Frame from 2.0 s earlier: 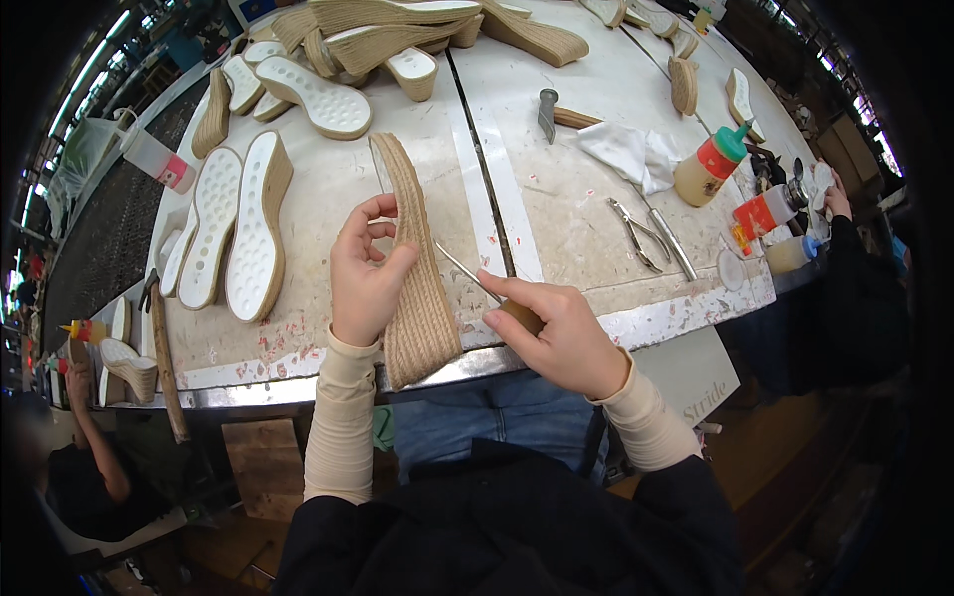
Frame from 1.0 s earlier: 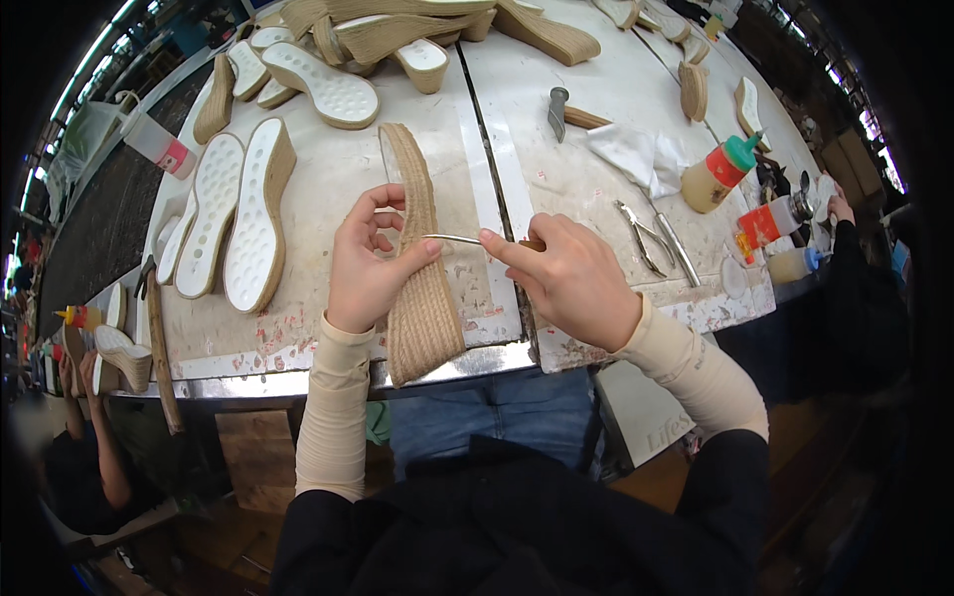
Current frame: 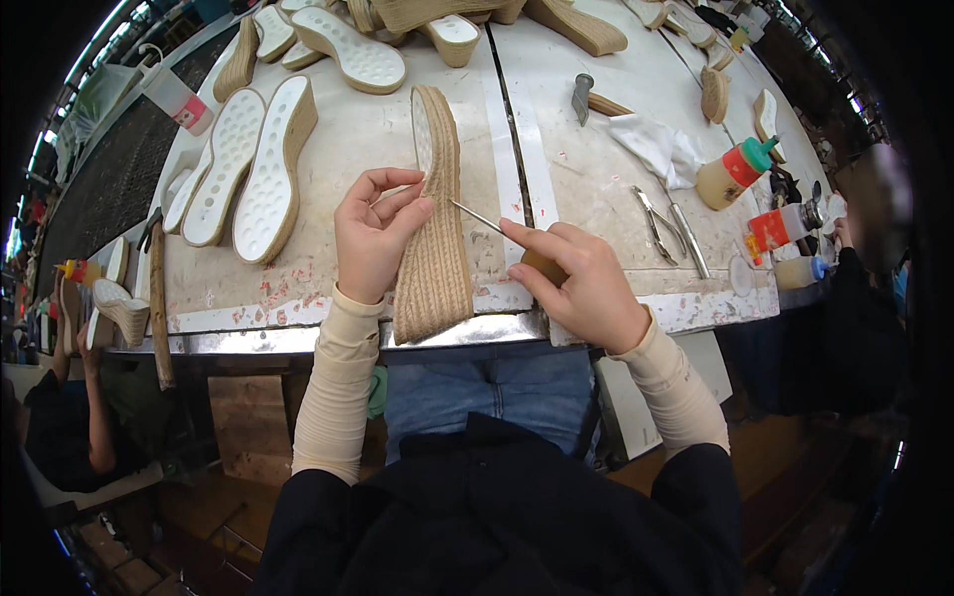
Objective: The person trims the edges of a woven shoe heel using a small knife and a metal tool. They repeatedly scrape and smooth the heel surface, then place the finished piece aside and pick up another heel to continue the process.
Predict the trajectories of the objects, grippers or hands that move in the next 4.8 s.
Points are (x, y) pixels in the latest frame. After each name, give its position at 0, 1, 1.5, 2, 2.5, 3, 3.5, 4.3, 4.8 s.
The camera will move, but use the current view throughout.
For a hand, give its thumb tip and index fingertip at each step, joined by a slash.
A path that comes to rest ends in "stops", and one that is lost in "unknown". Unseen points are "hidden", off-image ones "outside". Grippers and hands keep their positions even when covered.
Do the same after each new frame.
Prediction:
awl-like knife with wooden handle: (522, 249) (634, 167) stops
steel tube-handled pointed tool: (689, 238) (722, 239) (738, 240) (611, 174) (553, 172) (546, 206) (546, 203) (557, 199) (549, 195)
left hand: (414, 192)/(413, 176) (416, 206)/(405, 176) (426, 212)/(415, 176) (427, 203)/(423, 184) (432, 206)/(434, 188) (435, 215)/(418, 189) (433, 215)/(426, 197) stops
right hand: (524, 272)/(508, 227) (661, 169)/(669, 142) (743, 249)/(748, 233) (601, 219)/(605, 215) (461, 184)/(467, 176) (454, 204)/(460, 191) stops

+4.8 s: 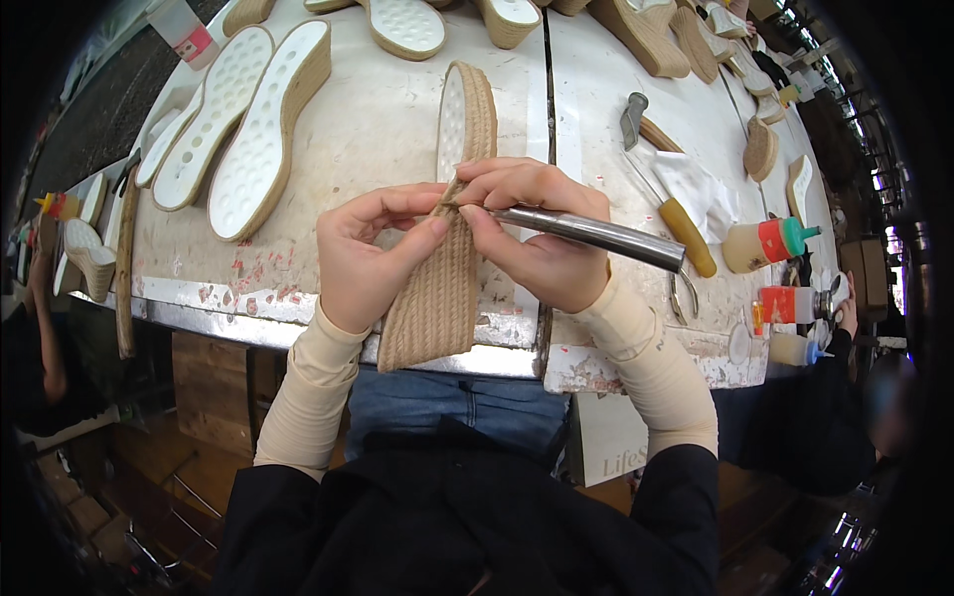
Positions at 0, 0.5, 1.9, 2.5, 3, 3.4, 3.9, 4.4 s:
steel tube-handled pointed tool: (584, 231) (558, 119) (580, 156) (586, 157) (586, 158) (595, 158) (584, 160) (583, 156)
left hand: (443, 223)/(439, 199) (439, 223)/(430, 193) (438, 211)/(438, 184) (434, 211)/(440, 177) (436, 213)/(442, 178) (436, 211)/(444, 179) (434, 203)/(441, 176) (431, 204)/(437, 174)
right hand: (467, 216)/(489, 202) (463, 187)/(477, 137) (476, 194)/(503, 154) (476, 195)/(505, 156) (480, 191)/(507, 155) (485, 190)/(504, 158) stops

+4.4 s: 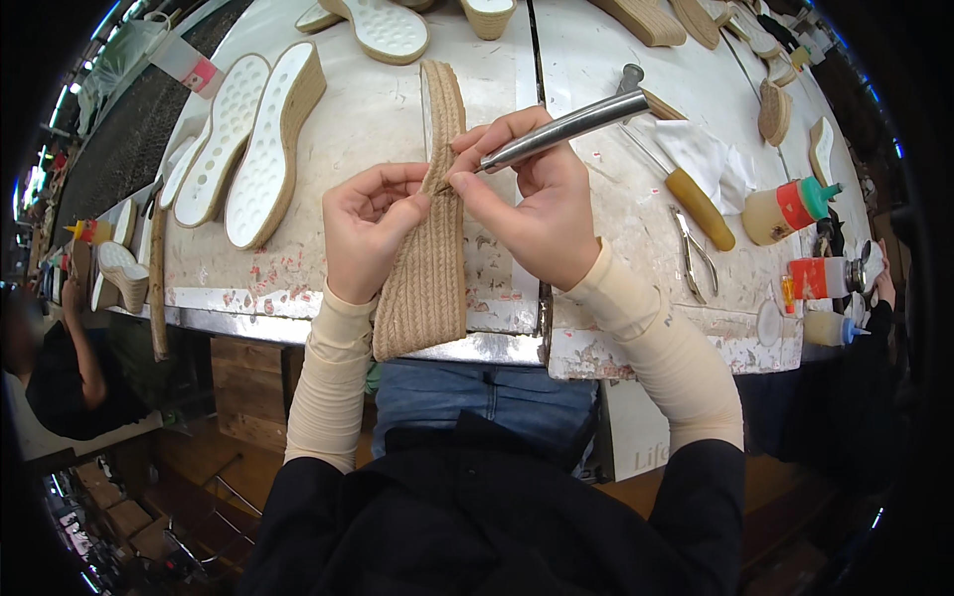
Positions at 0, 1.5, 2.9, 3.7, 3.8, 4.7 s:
steel tube-handled pointed tool: (559, 131) (593, 130) (580, 123) (562, 162) (555, 165) (599, 120)
left hand: (423, 198)/(428, 170) (437, 205)/(435, 169) (415, 193)/(414, 194) (426, 221)/(417, 194) (425, 219)/(419, 192) (426, 222)/(413, 181)
right hand: (461, 178)/(476, 145) (488, 170)/(513, 138) (494, 159)/(514, 133) (460, 191)/(482, 163) (455, 193)/(475, 165) (504, 137)/(527, 116)

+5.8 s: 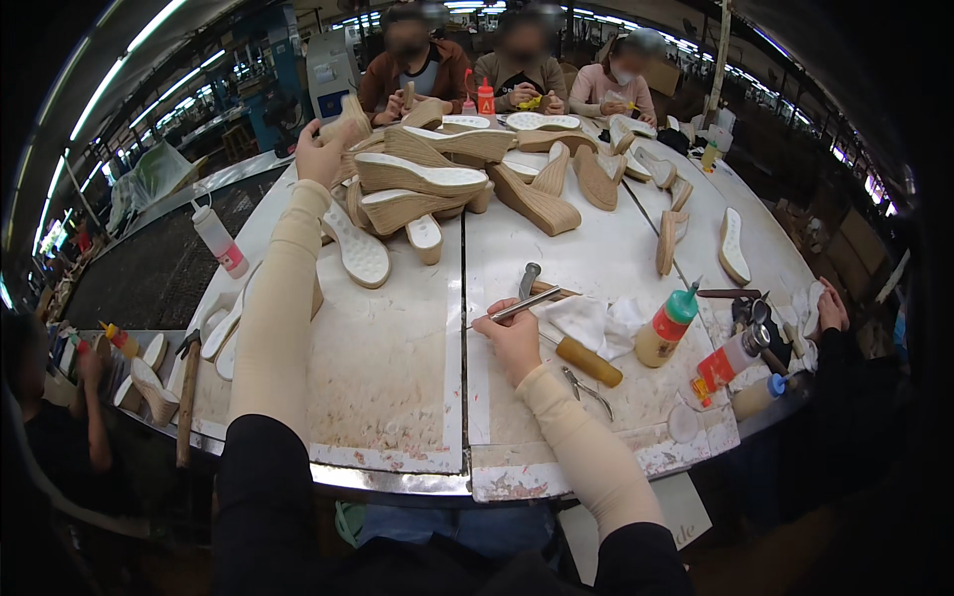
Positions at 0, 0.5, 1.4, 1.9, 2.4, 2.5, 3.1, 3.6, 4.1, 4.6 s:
woven jute wedge sole: (346, 127) (369, 140) stops
steel tube-handled pointed tool: (522, 305) (519, 306) (516, 308) (517, 306) (599, 241) (604, 223) (599, 202) (590, 202) (619, 168) (475, 346)
woven jute wedge sole: (595, 179) (595, 179) (595, 179) (595, 179) (595, 179) (595, 179) (595, 179) (594, 174) (599, 165) (407, 295)
wedge sole with white dimpled top: (355, 243) (355, 243) (355, 243) (355, 243) (343, 229) (342, 229) (327, 224) stops
left hand: (352, 122)/(318, 119) (375, 313)/(370, 293) (368, 337)/(358, 304) (389, 293)/(372, 273) (386, 277)/(374, 262) (385, 277)/(373, 261) (382, 281)/(373, 267) (376, 284)/(369, 276) (377, 274)/(373, 269) (338, 259)/(392, 244)
right hand: (474, 322)/(490, 314) (475, 323)/(490, 314) (477, 324)/(493, 313) (470, 322)/(482, 315) (584, 223)/(584, 224) (595, 212)/(597, 216) (600, 197)/(606, 207) (595, 209)/(610, 195) (613, 178)/(623, 181) (473, 340)/(496, 341)

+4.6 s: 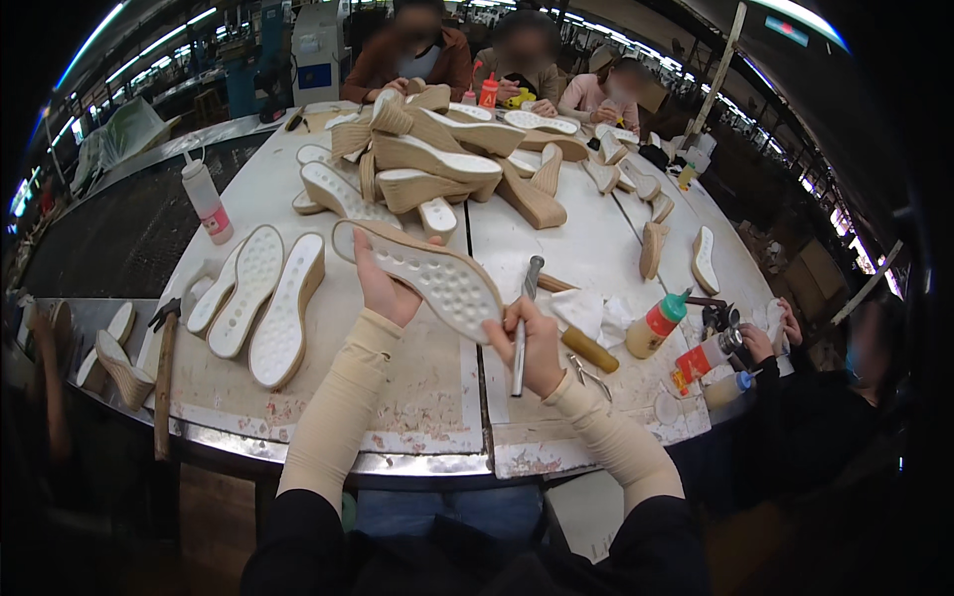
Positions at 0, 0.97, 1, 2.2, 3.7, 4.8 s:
awl-like knife with wooden handle: (574, 338) (574, 338) (574, 338) (593, 320) (443, 350) (456, 371)
steel tube-handled pointed tool: (525, 328) (624, 297) (623, 295) (595, 332) stops
woven jute wedge sole: (425, 276) (394, 286) stops
left hand: (353, 231)/(403, 222) (327, 249)/(416, 249) (328, 249)/(417, 249) (312, 231)/(399, 218) (309, 228)/(395, 222) (313, 231)/(404, 223)
right hand: (489, 324)/(513, 326) (601, 297)/(613, 317) (601, 300)/(613, 318) (561, 331)/(578, 310) (453, 381)/(427, 332) (450, 395)/(435, 345)

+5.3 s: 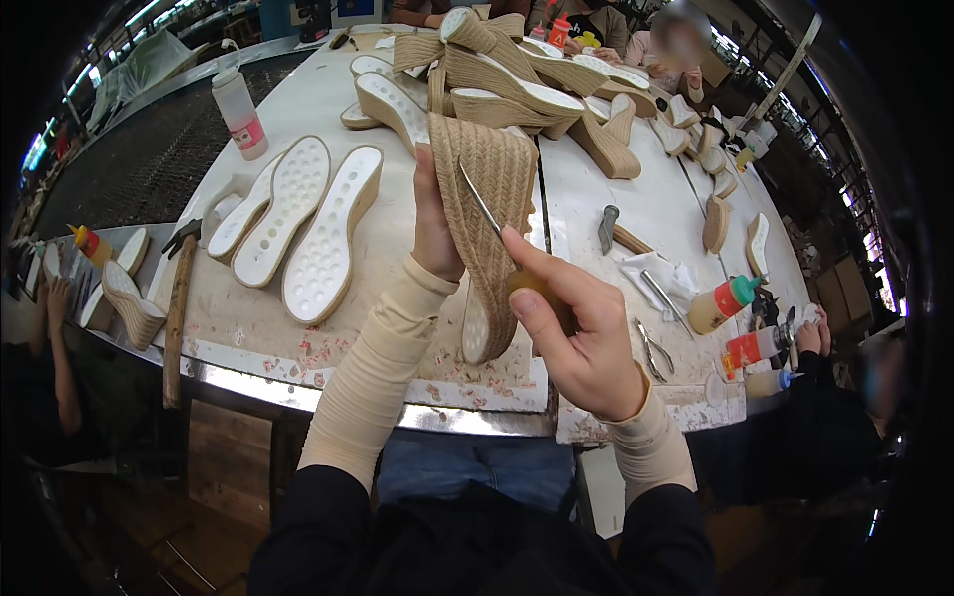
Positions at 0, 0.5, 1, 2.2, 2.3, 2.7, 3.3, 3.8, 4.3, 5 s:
awl-like knife with wooden handle: (522, 268) (533, 307) (580, 282) (549, 281) (545, 285) (545, 288) (546, 330) (501, 388) (525, 367) (518, 353)
woven jute wedge sole: (486, 216) (482, 216) (455, 216) (474, 288) (473, 286) (466, 266) (435, 270) (447, 277) stops
left hand: (383, 149)/(508, 154) (381, 148)/(502, 151) (366, 147)/(477, 149) (424, 186)/(385, 164) (395, 184)/(364, 175) (372, 151)/(397, 167) (333, 141)/(372, 157) (342, 141)/(383, 161) stops
right hand: (519, 298)/(510, 234) (536, 323)/(521, 261) (578, 257)/(567, 254) (528, 299)/(531, 273) (523, 307)/(526, 276) (526, 302)/(530, 274) (546, 331)/(536, 287) (500, 408)/(490, 359) (529, 394)/(509, 353) (539, 394)/(511, 344)

